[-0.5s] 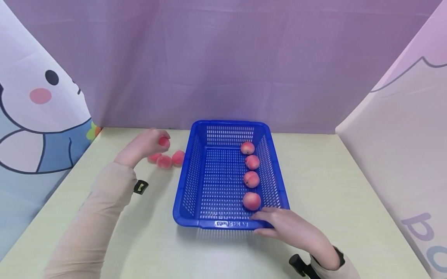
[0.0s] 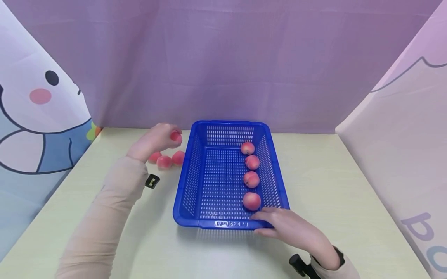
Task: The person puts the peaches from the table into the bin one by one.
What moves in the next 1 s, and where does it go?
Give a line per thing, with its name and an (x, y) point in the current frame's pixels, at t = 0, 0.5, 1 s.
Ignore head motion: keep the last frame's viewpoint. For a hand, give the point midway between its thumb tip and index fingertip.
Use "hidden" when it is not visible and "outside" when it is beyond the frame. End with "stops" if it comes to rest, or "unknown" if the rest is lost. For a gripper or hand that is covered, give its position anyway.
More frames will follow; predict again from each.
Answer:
pink peach: (175, 136) (190, 132) hidden
left hand: (179, 139) (193, 132) unknown

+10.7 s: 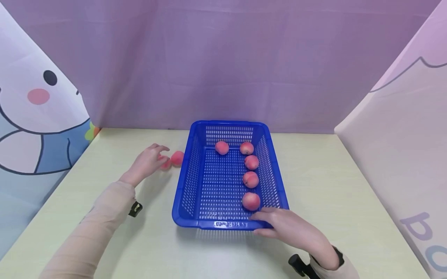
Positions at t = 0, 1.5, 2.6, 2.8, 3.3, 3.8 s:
pink peach: (165, 164) (166, 162) (165, 159) (164, 156) (169, 149) (182, 140)
left hand: (166, 154) (167, 160) (164, 158) (164, 155) (169, 148) (183, 140)

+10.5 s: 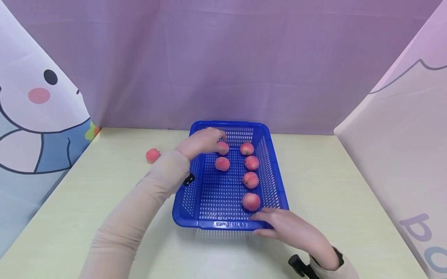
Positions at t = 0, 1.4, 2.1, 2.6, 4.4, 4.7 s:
left hand: (225, 145) (189, 136) (178, 139) (177, 147) (180, 155) (180, 155)

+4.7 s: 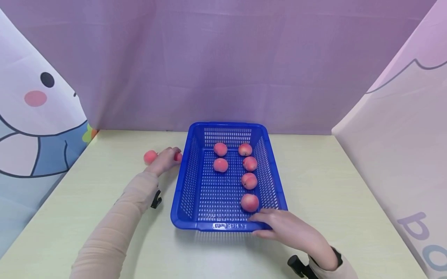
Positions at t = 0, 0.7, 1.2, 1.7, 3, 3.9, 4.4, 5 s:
pink peach: (178, 157) (177, 155) (175, 151) (172, 146) (190, 140) (214, 146) (221, 150) (224, 158)
left hand: (179, 156) (177, 154) (175, 150) (173, 145) (192, 139) (217, 145) (223, 150) (227, 159)

